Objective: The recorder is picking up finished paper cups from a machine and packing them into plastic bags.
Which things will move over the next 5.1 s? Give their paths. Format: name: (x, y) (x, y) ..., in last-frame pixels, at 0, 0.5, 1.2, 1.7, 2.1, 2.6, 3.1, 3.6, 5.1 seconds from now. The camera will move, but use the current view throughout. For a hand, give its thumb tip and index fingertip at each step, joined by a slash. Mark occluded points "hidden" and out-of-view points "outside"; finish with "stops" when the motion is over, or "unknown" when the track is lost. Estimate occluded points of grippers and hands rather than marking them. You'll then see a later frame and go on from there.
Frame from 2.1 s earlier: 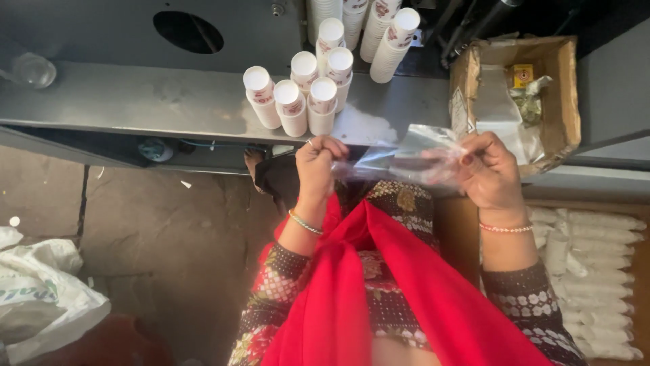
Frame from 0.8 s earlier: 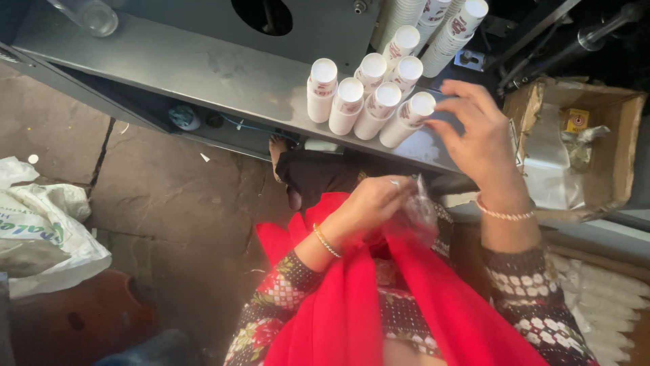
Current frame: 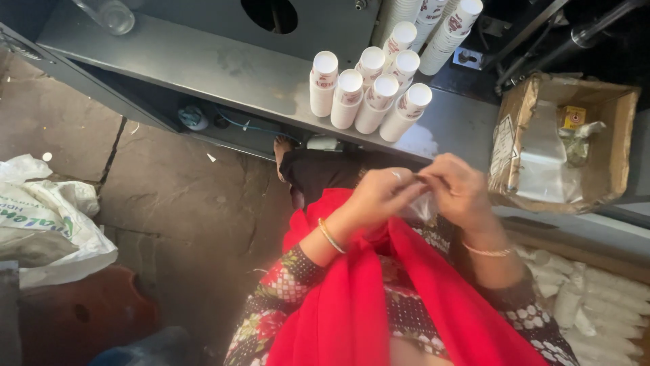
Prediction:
clear plastic bag: (420, 203) (437, 131) (406, 208) (416, 234) hidden hidden hidden hidden hidden
clear plastic bag: hidden hidden hidden hidden hidden hidden hidden (400, 180) (436, 169)
short stack of paper cups: (405, 113) (405, 113) (410, 214) (419, 240) hidden hidden hidden hidden hidden
short stack of paper cups: (450, 36) (450, 36) (450, 36) (450, 36) (450, 36) (444, 22) (405, 115) (399, 115) (399, 115)
left hand: (421, 189)/(410, 192) (394, 108)/(400, 105) (393, 142)/(395, 139) (430, 201)/(430, 188) (385, 129)/(393, 125) (382, 99)/(381, 93) (389, 132)/(381, 133) (356, 129)/(368, 143) (402, 154)/(405, 155)
right hand: (420, 176)/(423, 174) (437, 79)/(438, 77) (408, 152)/(410, 148) (429, 208)/(442, 200) (519, 198)/(532, 197) (442, 14)/outside (408, 122)/(428, 103) (425, 180)/(419, 185) (431, 130)/(431, 132)

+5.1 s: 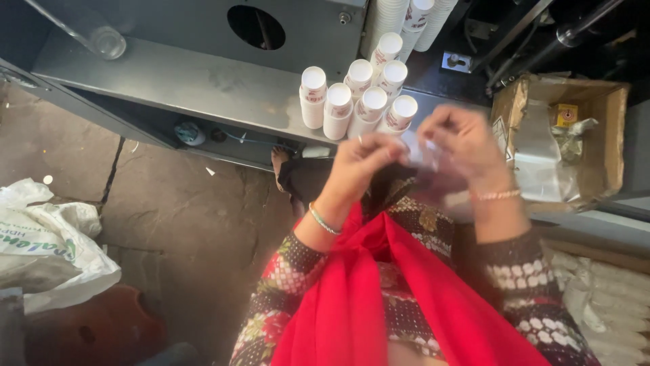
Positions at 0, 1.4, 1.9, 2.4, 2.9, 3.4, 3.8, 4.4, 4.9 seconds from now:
clear plastic bag: (432, 168) (418, 232) hidden hidden hidden hidden hidden hidden hidden
clear plastic bag: hidden hidden hidden (530, 142) (439, 182) (391, 202) (399, 204) (400, 202) (411, 194)
short stack of paper cups: (396, 118) (422, 236) hidden hidden hidden hidden hidden hidden hidden
short stack of paper cups: (391, 80) (391, 80) (391, 80) (391, 80) (391, 80) (390, 77) (391, 128) (385, 131) (385, 131)
left hand: (397, 155)/(401, 156) (438, 207)/(429, 196) (419, 176)/(417, 178) (402, 171)/(404, 173) (417, 172)/(418, 158) (392, 177)/(384, 180) (393, 186)/(399, 176) (381, 175)/(386, 179) (398, 186)/(392, 188)
right hand: (425, 130)/(425, 132) (440, 229)/(455, 215) (539, 127)/(538, 127) (536, 127)/(538, 127) (458, 196)/(453, 194) (388, 86)/(396, 68) (408, 135)/(415, 118) (411, 184)/(407, 190) (405, 161)/(407, 163)

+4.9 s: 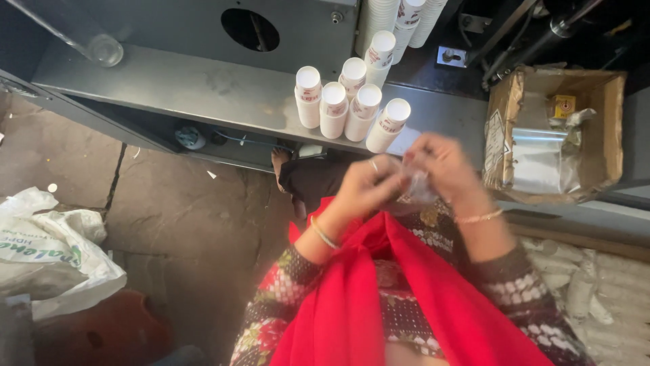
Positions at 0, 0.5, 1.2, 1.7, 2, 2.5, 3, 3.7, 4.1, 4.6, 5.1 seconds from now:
clear plastic bag: (416, 188) (394, 147) (419, 201) hidden hidden hidden hidden hidden hidden hidden hidden
clear plastic bag: hidden hidden hidden hidden hidden (547, 122) (438, 199) (393, 179) (393, 192) (415, 186) (407, 205)
short stack of paper cups: (388, 125) (393, 146) (415, 211) hidden hidden hidden hidden hidden hidden hidden hidden
short stack of paper cups: (379, 58) (379, 58) (379, 58) (379, 58) (379, 58) (379, 58) (379, 58) (379, 58) (395, 60) (392, 119) (392, 119)
left hand: (403, 180)/(397, 182) (369, 147)/(371, 148) (415, 183)/(422, 176) (424, 169)/(426, 170) (422, 174)/(421, 176) (418, 170)/(419, 172) (425, 173)/(433, 168) (383, 150)/(383, 153) (390, 170)/(390, 171) (399, 186)/(410, 174) (391, 173)/(397, 165)
right hand: (409, 154)/(411, 157) (394, 137)/(398, 134) (444, 154)/(453, 149) (534, 201)/(534, 202) (535, 110)/(535, 109) (572, 102)/(567, 101) (460, 182)/(465, 181) (415, 158)/(418, 155) (391, 63)/(408, 47) (423, 137)/(427, 125) (421, 176)/(419, 181)

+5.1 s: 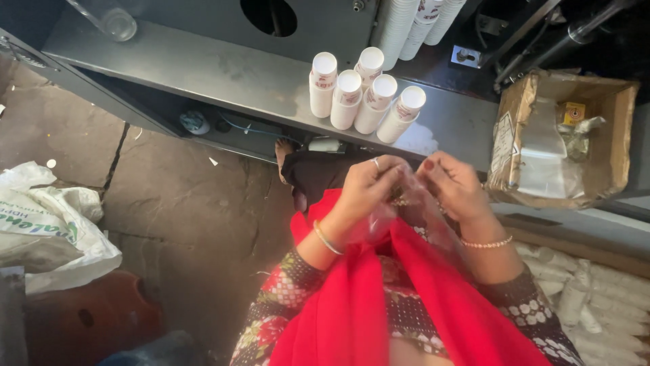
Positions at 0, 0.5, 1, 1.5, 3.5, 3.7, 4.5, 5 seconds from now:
clear plastic bag: (411, 203) (428, 201) (404, 182) (413, 202) hidden hidden hidden hidden
clear plastic bag: hidden hidden hidden hidden hidden hidden (361, 195) (332, 189)
short stack of paper cups: (401, 115) (401, 115) (401, 131) (418, 205) hidden hidden hidden hidden
long stack of paper cups: hidden hidden hidden hidden hidden outside (465, 94) (440, 100)
left hand: (397, 170)/(403, 162) (415, 185)/(413, 183) (380, 136)/(383, 135) (401, 133)/(402, 130) (452, 110)/(444, 112) (444, 108)/(432, 115) (407, 155)/(393, 135) (400, 139)/(389, 118)
right hand: (427, 175)/(424, 180) (418, 153)/(422, 158) (412, 116)/(410, 115) (415, 148)/(417, 145) unknown

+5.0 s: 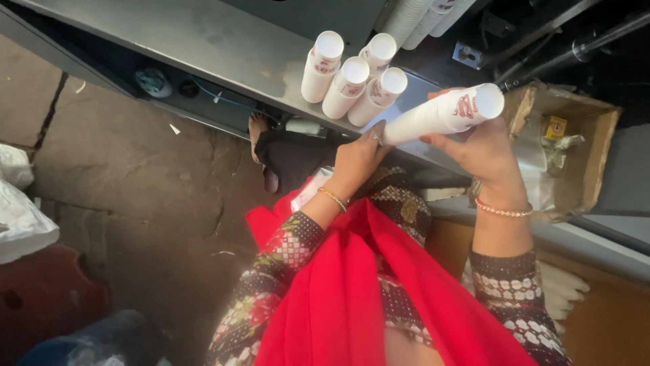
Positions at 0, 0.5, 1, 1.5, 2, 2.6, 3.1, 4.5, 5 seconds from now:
clear plastic bag: (313, 189) (363, 183) (377, 178) hidden hidden hidden hidden (362, 183) (364, 177)
long stack of paper cups: (442, 115) (442, 97) (476, 70) hidden hidden hidden hidden hidden hidden
long stack of paper cups: (404, 20) (404, 20) (404, 20) (404, 20) outside (554, 71) (510, 87) (433, 126) (437, 97)
left hand: (391, 146)/(382, 121) (394, 124)/(387, 133) (403, 113)/(402, 135) (404, 122)/(401, 120) (397, 126)/(397, 127) (438, 147)/(422, 115) (399, 134)/(382, 131) (375, 133)/(370, 143) (387, 121)/(382, 133)
right hand: (424, 140)/(438, 99) (418, 119)/(434, 94) (439, 96)/(468, 67) unknown

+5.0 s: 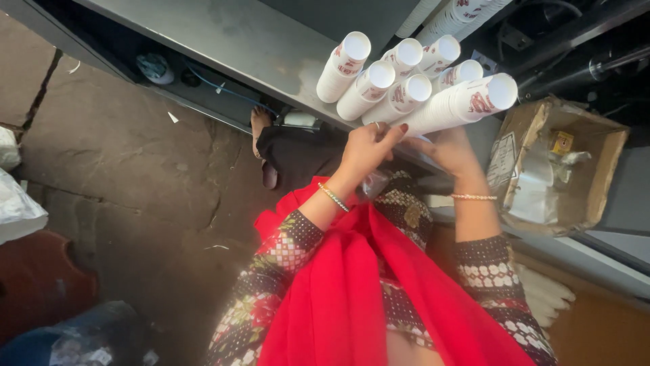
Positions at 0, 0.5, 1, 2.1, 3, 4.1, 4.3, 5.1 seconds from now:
clear plastic bag: (374, 184) (384, 184) (376, 187) (382, 189) (391, 198) (414, 205) (415, 215) (423, 211)
long stack of paper cups: (455, 108) (462, 106) (590, 19) (477, 124) (495, 101) (501, 114) stops
left hand: (402, 129)/(394, 140) (420, 129)/(408, 141) (412, 140)/(395, 151) (427, 142)/(406, 153) (435, 152)/(416, 163) (406, 159)/(410, 166) (422, 195)/(421, 189) (415, 182)/(425, 170)
right hand: (407, 142)/(417, 110) (432, 131)/(449, 97) (521, 41)/(560, 12) (450, 145)/(472, 121) (464, 114)/(499, 99) (457, 199)/(444, 199) (448, 206)/(432, 206) (424, 188)/(427, 177)

